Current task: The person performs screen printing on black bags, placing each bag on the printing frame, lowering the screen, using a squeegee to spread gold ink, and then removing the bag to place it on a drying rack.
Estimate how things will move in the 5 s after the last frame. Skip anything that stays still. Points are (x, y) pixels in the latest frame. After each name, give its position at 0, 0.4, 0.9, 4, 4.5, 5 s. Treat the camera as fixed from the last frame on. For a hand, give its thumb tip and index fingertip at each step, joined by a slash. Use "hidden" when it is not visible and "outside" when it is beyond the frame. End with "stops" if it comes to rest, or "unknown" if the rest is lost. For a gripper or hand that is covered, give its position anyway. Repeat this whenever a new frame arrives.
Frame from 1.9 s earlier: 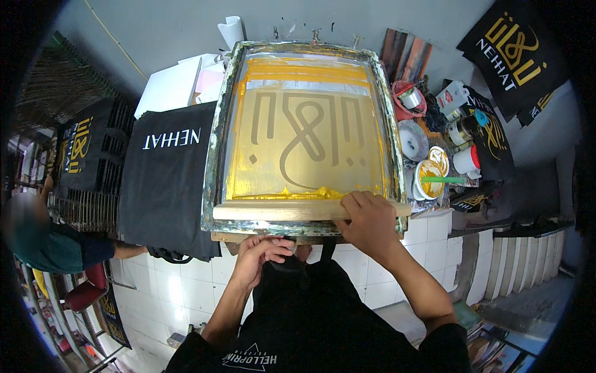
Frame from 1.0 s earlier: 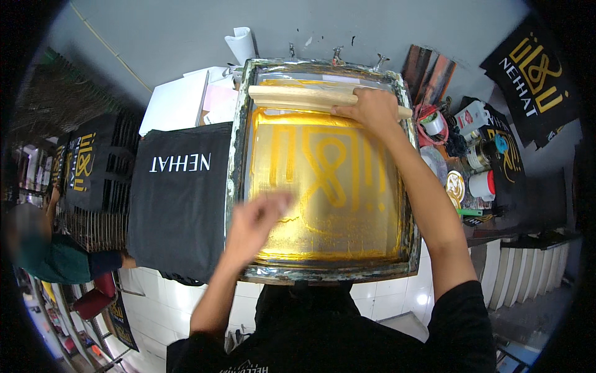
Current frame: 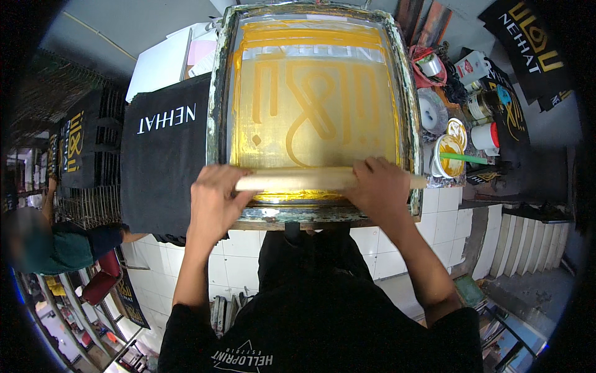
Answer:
wooden squeegee: (319, 179) (321, 191) outside hidden hidden hidden
screen printing frame: (315, 114) (314, 105) (313, 42) hidden hidden hidden
black NEHHAT tote bag: (166, 157) (166, 157) (166, 157) (304, 128) (319, 119) (349, 112)
left hand: (254, 187)/(247, 173) (255, 217)/(202, 176) (159, 127)/(124, 113) (379, 76)/(348, 37) (388, 69)/(352, 29) (382, 11)/outside
right hand: (345, 187)/(359, 172) (352, 202)/(354, 187) (448, 8)/outside unknown

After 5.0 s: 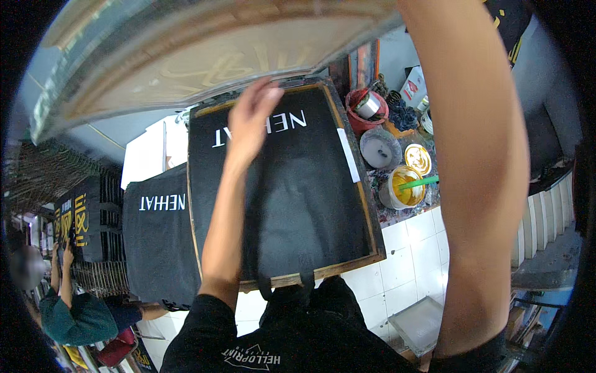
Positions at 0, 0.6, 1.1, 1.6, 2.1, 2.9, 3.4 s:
wooden squeegee: hidden (272, 224) (279, 259) (253, 117) (250, 123) (269, 223) (281, 256)
left hand: (278, 93)/(270, 80) (252, 282)/(260, 281) (253, 287)/(261, 281) (246, 287)/(263, 282) (208, 143)/(201, 127) (221, 237)/(214, 227) (235, 283)/(190, 253)

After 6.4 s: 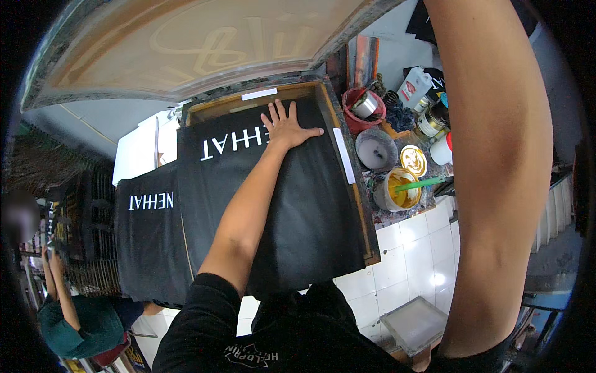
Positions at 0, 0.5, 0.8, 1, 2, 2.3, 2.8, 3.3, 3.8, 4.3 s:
wooden squeegee: hidden hidden hidden hidden (274, 252) (267, 226) (246, 103) (250, 127) (251, 185) (267, 260)
screen printing frame: hidden hidden hidden (196, 49) (262, 177) (263, 176) (263, 178) (267, 183) stops
black NEHHAT tote bag: (268, 200) (274, 190) (274, 188) (268, 189) hidden hidden hidden hidden hidden hidden
left hand: (322, 134)/(290, 103) (325, 127)/(287, 96) (325, 125)/(287, 95) (315, 105)/(275, 81) (248, 288)/(255, 281) (246, 291)/(255, 285) (237, 293)/(255, 291) (203, 144)/(198, 133) (207, 201)/(201, 190) (219, 278)/(212, 260)

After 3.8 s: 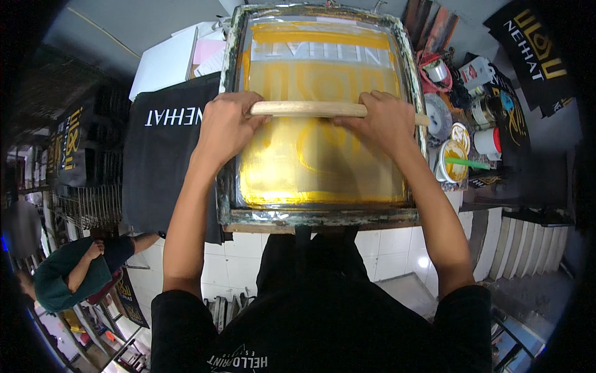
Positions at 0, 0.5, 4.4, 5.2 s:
wooden squeegee: (324, 110) (325, 199) hidden (343, 154)
screen printing frame: (321, 119) (321, 119) hidden (323, 98)
black NEHHAT tote bag: (166, 159) (166, 159) (325, 122) hidden
left hand: (265, 117)/(260, 103) (259, 214)/(258, 190) (389, 68)/(352, 30) (278, 226)/(289, 224)
right hand: (339, 123)/(365, 108) (357, 207)/(364, 195) unknown

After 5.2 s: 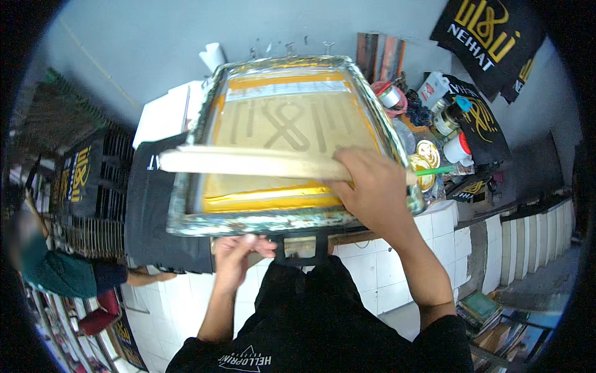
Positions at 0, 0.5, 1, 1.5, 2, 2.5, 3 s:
wooden squeegee: (289, 165) (295, 193) (293, 175) (284, 79) (287, 91) (289, 133) (296, 218)
screen printing frame: (291, 138) (293, 145) (295, 148) (296, 154) stops
left hand: (251, 233)/(263, 235) (271, 246)/(278, 243) (270, 254)/(278, 246) (262, 253)/(280, 252) (242, 103)/(237, 92) (246, 143)/(240, 134) (241, 227)/(240, 214)
right hand: (331, 178)/(341, 159) (321, 200)/(332, 183) (318, 179)/(324, 165) (300, 85)/(306, 74) (293, 104)/(315, 90) (303, 143)/(325, 129) (329, 222)/(334, 208)

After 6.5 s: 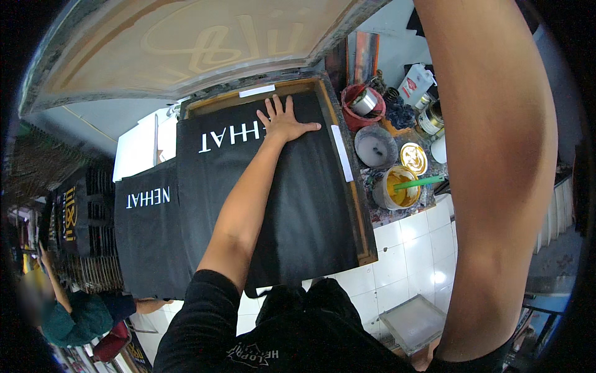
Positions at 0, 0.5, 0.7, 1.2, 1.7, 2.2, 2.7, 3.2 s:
wooden squeegee: hidden hidden hidden (204, 30) (260, 221) (267, 245) (242, 108) (244, 118)
screen printing frame: hidden hidden hidden (243, 113) (259, 176) (258, 174) (259, 177) (251, 176)
black NEHHAT tote bag: (268, 194) (273, 184) (273, 183) (272, 227) hidden hidden hidden hidden
left hand: (320, 130)/(286, 98) (321, 122)/(286, 92) (322, 120)/(286, 90) (164, 206)/(193, 174) (246, 281)/(254, 280) (247, 285)/(256, 279) (242, 289)/(258, 280) (179, 250)/(174, 243)

